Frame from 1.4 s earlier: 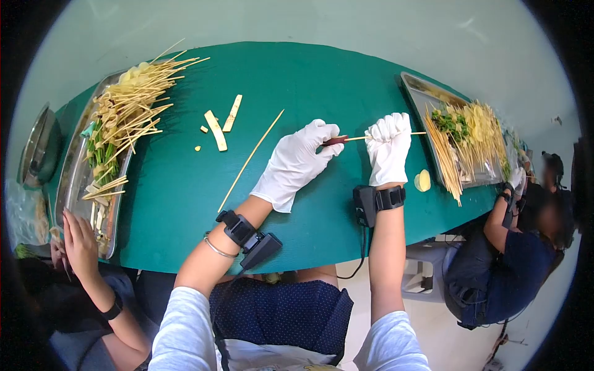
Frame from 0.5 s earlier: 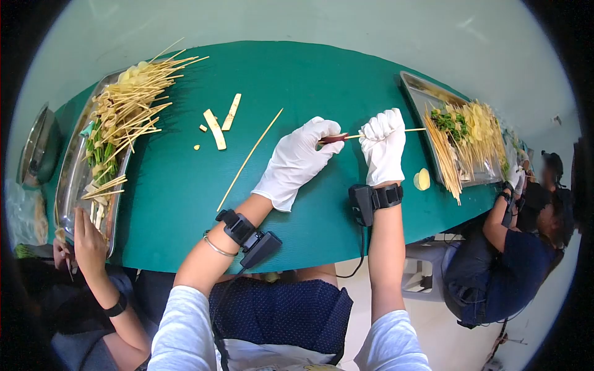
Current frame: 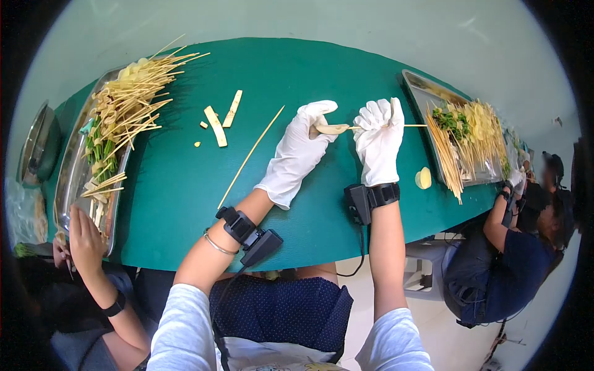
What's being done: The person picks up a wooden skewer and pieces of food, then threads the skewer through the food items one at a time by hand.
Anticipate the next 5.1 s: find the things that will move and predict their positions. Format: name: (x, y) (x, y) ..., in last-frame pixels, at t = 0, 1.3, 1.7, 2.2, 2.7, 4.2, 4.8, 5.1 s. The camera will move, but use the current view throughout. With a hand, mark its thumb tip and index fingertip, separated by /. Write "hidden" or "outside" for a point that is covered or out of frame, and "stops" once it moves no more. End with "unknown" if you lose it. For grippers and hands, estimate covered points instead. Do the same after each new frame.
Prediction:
wooden skewer: (379, 126) (390, 130) (385, 129) (392, 128) stops
purple-skinned eggplant strip: (332, 129) (344, 137) (339, 135) (343, 139) (339, 135) (344, 134) stops
left hand: (334, 135)/(332, 109) (348, 146)/(349, 149) (346, 139)/(342, 137) (346, 136)/(347, 146) (347, 137)/(341, 132) (346, 137)/(347, 141) (342, 138)/(342, 139) (344, 131)/(346, 137)
right hand: (396, 99)/(388, 121) (413, 103)/(404, 128) (404, 103)/(399, 127) (411, 101)/(403, 127) stops

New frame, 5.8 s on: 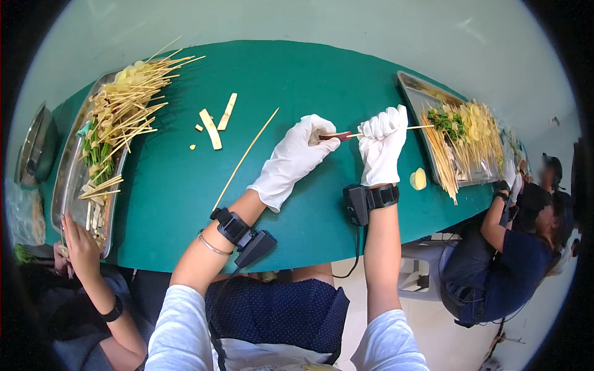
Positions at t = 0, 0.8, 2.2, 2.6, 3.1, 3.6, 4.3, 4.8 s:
wooden skewer: (382, 132) (385, 130) (368, 117) (355, 100) (357, 100) (360, 104) (359, 107) (364, 103)
purple-skinned eggplant strip: (335, 136) (338, 139) (319, 122) (315, 117) (320, 123) (323, 122) (329, 130) (333, 127)
left hand: (337, 142)/(331, 131) (336, 133)/(336, 130) (314, 117)/(314, 118) (309, 119)/(311, 122) (317, 123)/(319, 123) (320, 122)/(321, 121) (332, 135)/(325, 133) (332, 132)/(330, 136)
right hand: (405, 106)/(394, 130) (404, 104)/(394, 129) (386, 96)/(375, 102) (351, 101)/(341, 97) (354, 101)/(345, 100) (356, 102)/(348, 101) (360, 103)/(350, 101) (363, 99)/(350, 99)

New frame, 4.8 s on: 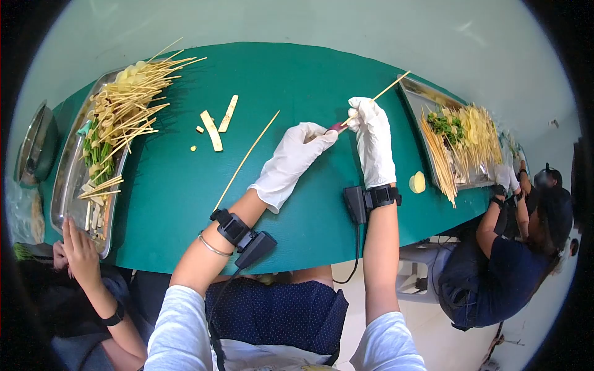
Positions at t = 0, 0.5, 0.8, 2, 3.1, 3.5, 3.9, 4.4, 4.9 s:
purple-skinned eggplant strip: (334, 130) (333, 136) (337, 132) (327, 125) (326, 122) (329, 122) (329, 128) (330, 128) (324, 121)
left hand: (334, 135)/(331, 139) (326, 131)/(333, 148) (331, 134)/(337, 146) (327, 129)/(322, 132) (325, 125)/(321, 130) (322, 125)/(324, 130) (331, 133)/(327, 130) (333, 135)/(327, 126) (326, 127)/(324, 125)
right hand: (364, 103)/(352, 102) (381, 102)/(361, 99) (387, 102)/(367, 98) (368, 101)/(360, 99) (369, 97)/(358, 92) (366, 101)/(355, 97) (368, 102)/(356, 99) (367, 102)/(357, 102) (366, 100)/(356, 95)

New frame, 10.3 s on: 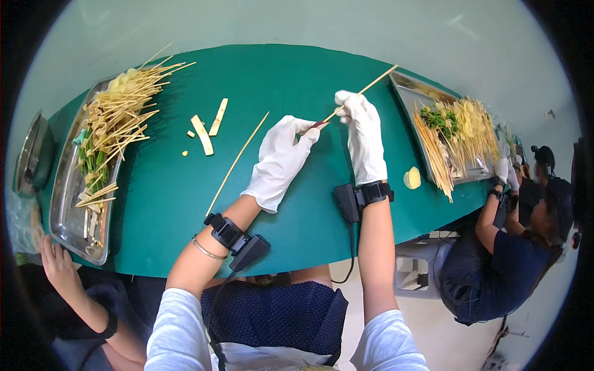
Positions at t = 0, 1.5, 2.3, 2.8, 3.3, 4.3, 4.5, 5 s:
wooden skewer: (347, 104) (349, 109) (341, 110) (343, 115) stops
purple-skinned eggplant strip: (316, 127) (331, 142) (332, 146) (333, 150) (331, 150) stops
left hand: (315, 132)/(311, 130) (325, 138)/(335, 148) (331, 149)/(336, 152) (332, 152)/(334, 154) (334, 153)/(330, 156) (327, 142)/(331, 153) (330, 147)/(328, 150) (328, 133)/(343, 147)
right hand: (352, 97)/(340, 95) (355, 98)/(342, 96) (350, 100)/(332, 100) (348, 102)/(334, 105) (342, 103)/(330, 109) (348, 100)/(335, 102) stops

